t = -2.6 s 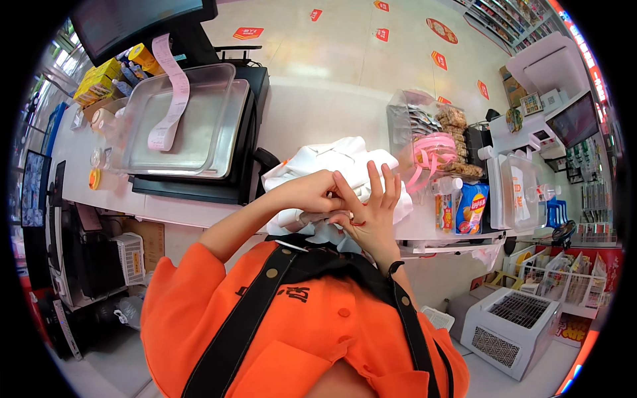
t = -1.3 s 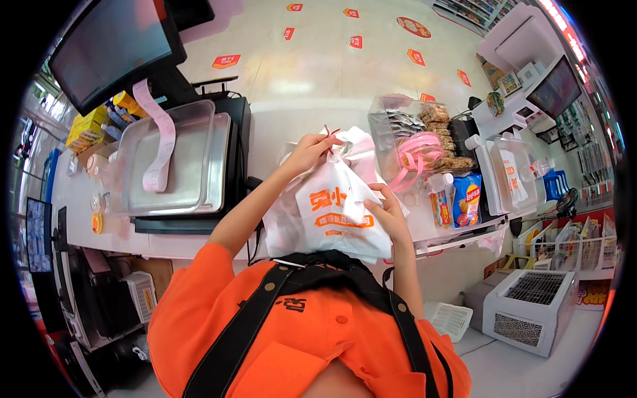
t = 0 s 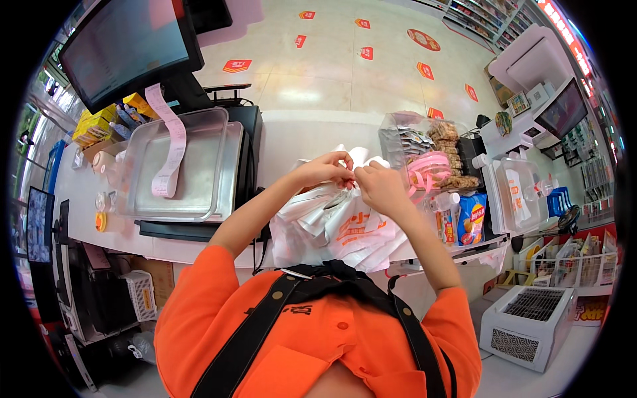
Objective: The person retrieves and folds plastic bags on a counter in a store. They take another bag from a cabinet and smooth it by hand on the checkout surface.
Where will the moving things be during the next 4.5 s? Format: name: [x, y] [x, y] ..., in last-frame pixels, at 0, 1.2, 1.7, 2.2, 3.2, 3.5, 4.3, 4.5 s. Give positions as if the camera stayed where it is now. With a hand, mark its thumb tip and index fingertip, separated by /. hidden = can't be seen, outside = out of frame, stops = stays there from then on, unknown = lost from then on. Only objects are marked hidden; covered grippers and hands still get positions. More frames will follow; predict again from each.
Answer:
left hand: [350, 175]/[350, 171] [344, 184]/[353, 179] [363, 206]/[355, 179] [355, 198]/[364, 187] [347, 188]/[359, 187] [353, 197]/[361, 199] [379, 178]/[375, 180] [381, 174]/[376, 177]
right hand: [362, 182]/[362, 179] [360, 200]/[355, 188] [360, 194]/[355, 187] [374, 188]/[374, 184] [374, 188]/[373, 186] [374, 198]/[376, 195] [371, 186]/[382, 185] [372, 187]/[382, 182]

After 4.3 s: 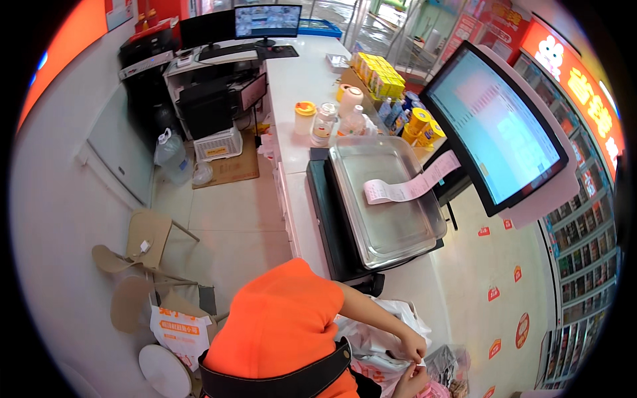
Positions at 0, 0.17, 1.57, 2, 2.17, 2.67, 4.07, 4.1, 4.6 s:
bundle of white plastic bags with orange print and red tie: [380, 344] [384, 343] [385, 334] [386, 332] [386, 333] [387, 333] [373, 349] stops
left hand: [416, 364]/[411, 360] [422, 364]/[417, 361] [402, 363]/[406, 365] [401, 368]/[401, 363] [400, 370]/[401, 365] [397, 370]/[400, 364] [375, 372]/[377, 369] stops
right hand: [414, 362]/[413, 368] [417, 364]/[419, 368] [408, 371]/[410, 371] [403, 371]/[409, 369] [400, 376]/[406, 374] [407, 373]/[406, 374] [383, 378]/[375, 386] [382, 378]/[375, 387] [379, 378]/[378, 377]

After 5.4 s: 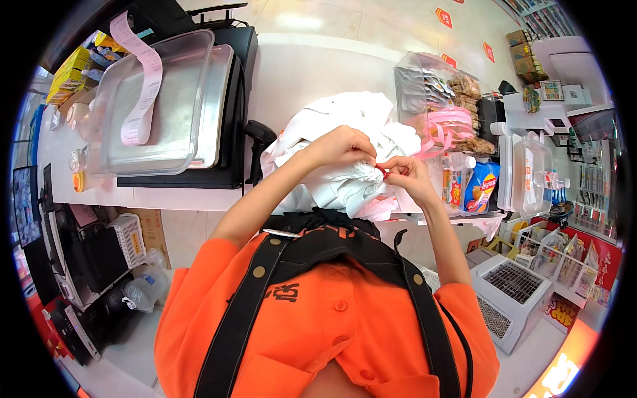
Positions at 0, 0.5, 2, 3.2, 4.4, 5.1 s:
bundle of white plastic bags with orange print and red tie: [340, 157] [346, 156] [351, 154] [353, 160] [367, 260] [373, 300]
left hand: [368, 163]/[371, 159] [381, 170]/[386, 164] [377, 146]/[374, 158] [370, 179]/[358, 165] [384, 320]/[372, 315] [380, 308]/[372, 301]
right hand: [386, 180]/[379, 170] [401, 165]/[401, 161] [380, 163]/[383, 166] [358, 185]/[359, 182] [363, 300]/[364, 287] [364, 298]/[365, 290]

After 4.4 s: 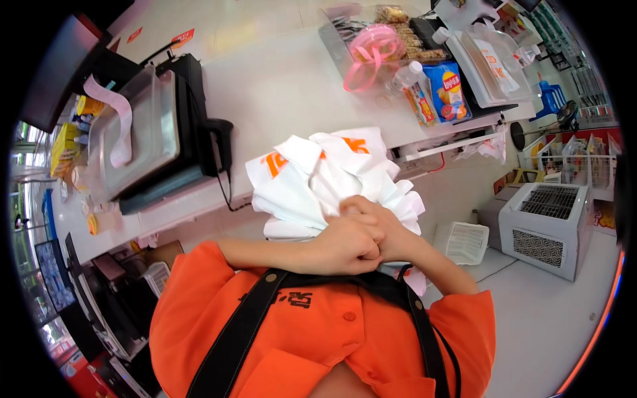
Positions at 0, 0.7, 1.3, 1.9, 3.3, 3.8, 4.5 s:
bundle of white plastic bags with orange print and red tie: [333, 194] [379, 253] [348, 211] [353, 196] [348, 189] [347, 190] [337, 187]
left hand: [381, 260]/[363, 257] [387, 257]/[374, 251] [338, 194]/[339, 187] [341, 181]/[339, 179] [338, 174]/[336, 172] [337, 174]/[338, 174] [335, 179]/[329, 171]
right hand: [352, 246]/[346, 229] [372, 255]/[370, 246] [335, 206]/[340, 203] [343, 193]/[340, 186] [337, 185]/[340, 168] [337, 184]/[340, 172] [334, 182]/[346, 158]

